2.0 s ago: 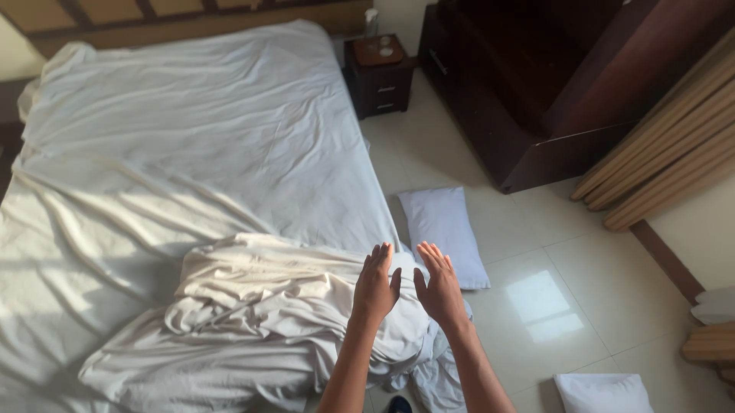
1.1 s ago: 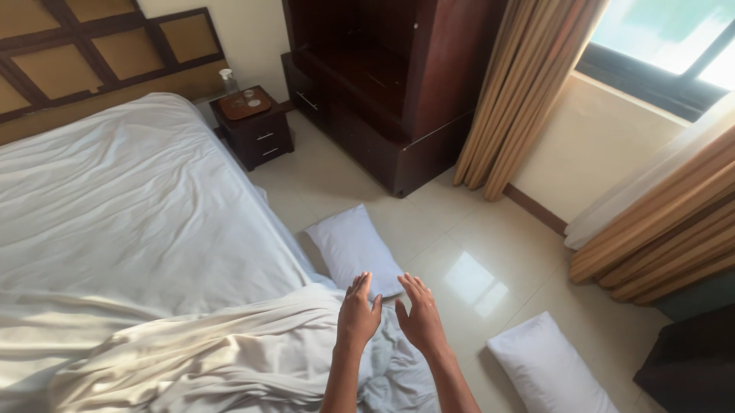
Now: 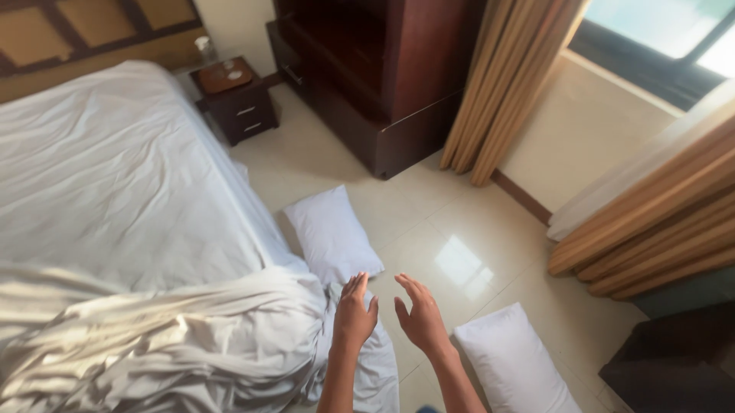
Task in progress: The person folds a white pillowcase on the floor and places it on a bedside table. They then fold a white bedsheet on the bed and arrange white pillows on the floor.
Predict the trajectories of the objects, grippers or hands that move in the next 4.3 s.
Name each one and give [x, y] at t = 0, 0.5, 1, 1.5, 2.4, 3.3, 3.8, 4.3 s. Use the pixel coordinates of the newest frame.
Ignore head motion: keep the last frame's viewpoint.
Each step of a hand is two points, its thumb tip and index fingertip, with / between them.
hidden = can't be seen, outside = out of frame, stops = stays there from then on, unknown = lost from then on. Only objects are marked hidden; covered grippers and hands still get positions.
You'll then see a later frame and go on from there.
left hand: [374, 298]/[363, 273] [366, 258]/[350, 239] [382, 209]/[365, 196] [353, 169]/[336, 158] [321, 178]/[302, 183] [424, 228]/[415, 246] [396, 201]/[386, 216] [355, 161]/[343, 171]
right hand: [397, 300]/[397, 276] [387, 249]/[381, 233] [412, 182]/[405, 168] [367, 144]/[359, 134] [324, 145]/[309, 143] [407, 197]/[395, 204] [379, 164]/[371, 173] [338, 132]/[326, 137]

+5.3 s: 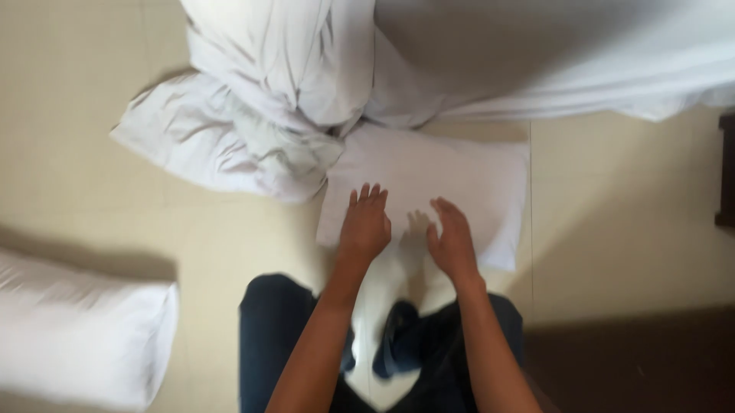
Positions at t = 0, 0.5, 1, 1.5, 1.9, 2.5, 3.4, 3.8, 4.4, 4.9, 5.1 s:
white pillow: [425, 193] [425, 193] [425, 193] [424, 197] [427, 209] [429, 206] [422, 225] [421, 212] [406, 173] [398, 194] [398, 194]
left hand: [384, 217]/[382, 191] [395, 172]/[394, 150] [398, 177]/[390, 154] [399, 185]/[388, 160] [407, 196]/[390, 173] [423, 170]/[404, 136] [399, 194]/[389, 179] [397, 183]/[389, 165] [371, 174]/[369, 156] [364, 205]/[370, 185] [365, 199]/[371, 179]
right hand: [431, 227]/[433, 203] [421, 178]/[424, 157] [439, 170]/[455, 154] [457, 180]/[474, 159] [450, 208]/[468, 187] [452, 183]/[476, 155] [434, 199]/[445, 183] [439, 190]/[452, 176] [421, 173]/[443, 143] [415, 203]/[415, 181] [415, 204]/[411, 177]

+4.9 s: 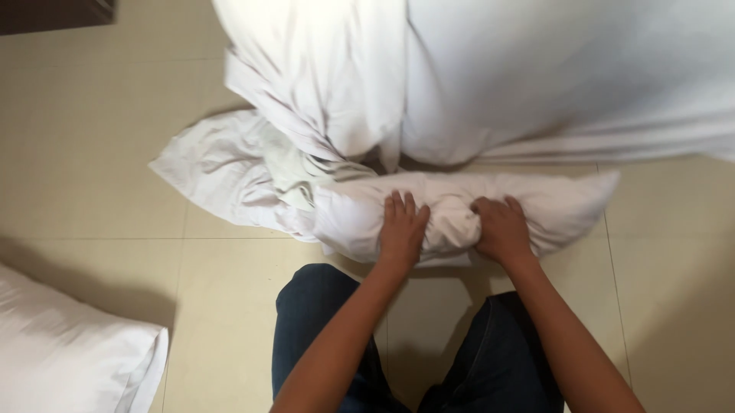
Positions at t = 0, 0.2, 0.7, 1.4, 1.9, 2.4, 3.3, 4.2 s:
white pillow: [456, 216] [456, 219] [461, 214] [232, 190] [28, 288] outside [30, 384] [78, 345]
left hand: [414, 228]/[422, 204] [414, 227]/[422, 204] [415, 224]/[421, 219] [146, 233]/[156, 210] outside outside outside [89, 383]/outside
right hand: [474, 234]/[474, 208] [474, 235]/[469, 203] [476, 219]/[469, 200] [257, 170]/[211, 148] [46, 234]/outside outside outside [89, 375]/[52, 377]

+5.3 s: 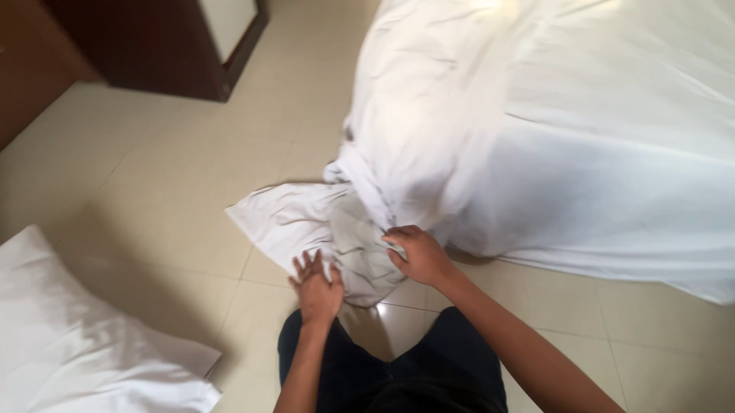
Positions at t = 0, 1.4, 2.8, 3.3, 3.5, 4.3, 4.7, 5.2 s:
crumpled white bedsheet: [425, 115] [425, 115] [425, 115] [425, 115] [425, 115] [425, 115] [405, 71] [415, 58]
left hand: [334, 267]/[316, 250] [477, 86]/[453, 62] [471, 98]/[447, 82] [472, 93]/[447, 76] [472, 86]/[449, 69] [491, 111]/[466, 96] [468, 122]/[449, 107] [492, 76]/[481, 62]
right hand: [390, 254]/[383, 240] [485, 87]/[473, 58] [480, 94]/[464, 80] [482, 95]/[467, 78] [483, 88]/[469, 71] [476, 90]/[459, 78] [477, 97]/[461, 88] [511, 45]/[499, 45]

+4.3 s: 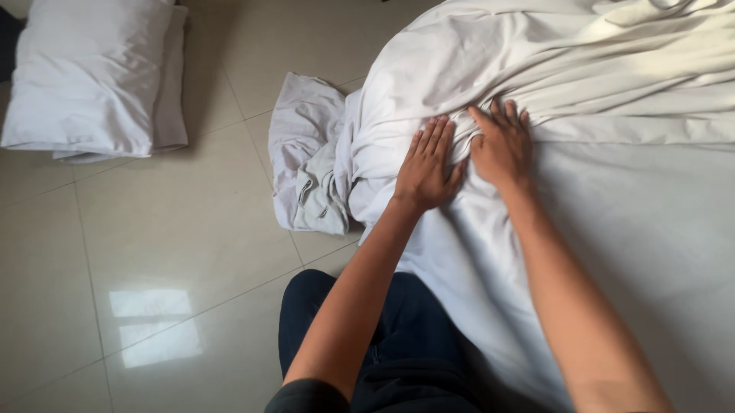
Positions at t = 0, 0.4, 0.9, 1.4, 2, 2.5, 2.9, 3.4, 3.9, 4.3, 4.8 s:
crumpled white bedsheet: [505, 80] [506, 78] [510, 63] [554, 118] [537, 119] [428, 153] stops
small off-white pillowcase: [318, 193] [318, 193] [318, 193] [318, 193] [318, 193] [318, 193] [318, 193] [318, 193] [318, 193] [306, 206] [311, 244]
left hand: [462, 163]/[448, 120] [436, 155]/[430, 120] [473, 116]/[473, 87] [681, 178]/[682, 148] [622, 210]/[616, 162] [432, 144]/[425, 111] [344, 170]/[333, 152] [320, 249]/[312, 233] [321, 257]/[315, 243] [308, 244]/[306, 239] [329, 276]/[324, 278]
right hand: [483, 132]/[475, 102] [472, 139]/[466, 114] [527, 98]/[515, 85] outside [686, 197]/[676, 159] [437, 140]/[440, 108] [344, 163]/[338, 140] [323, 224]/[318, 215] [329, 244]/[325, 222] [325, 237]/[310, 218] [346, 268]/[326, 258]

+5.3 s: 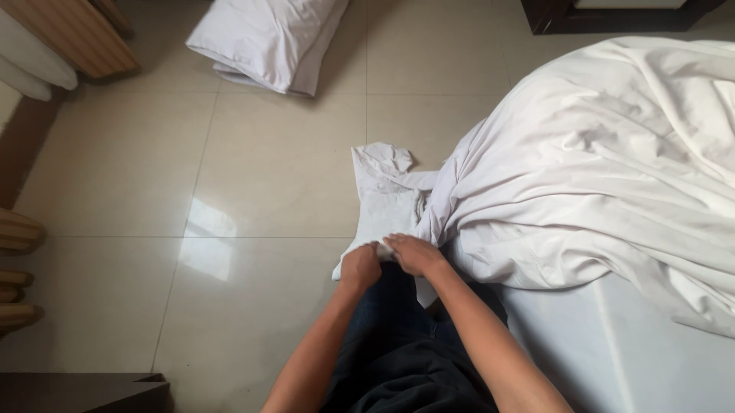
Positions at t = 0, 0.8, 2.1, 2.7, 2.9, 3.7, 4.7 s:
small off-white pillowcase: [385, 224] [296, 221] outside outside outside outside outside
left hand: [374, 258]/[377, 250] [267, 239]/[252, 215] outside outside outside outside outside
right hand: [397, 254]/[384, 238] [302, 197]/[271, 185] outside outside outside outside [64, 306]/[23, 268]

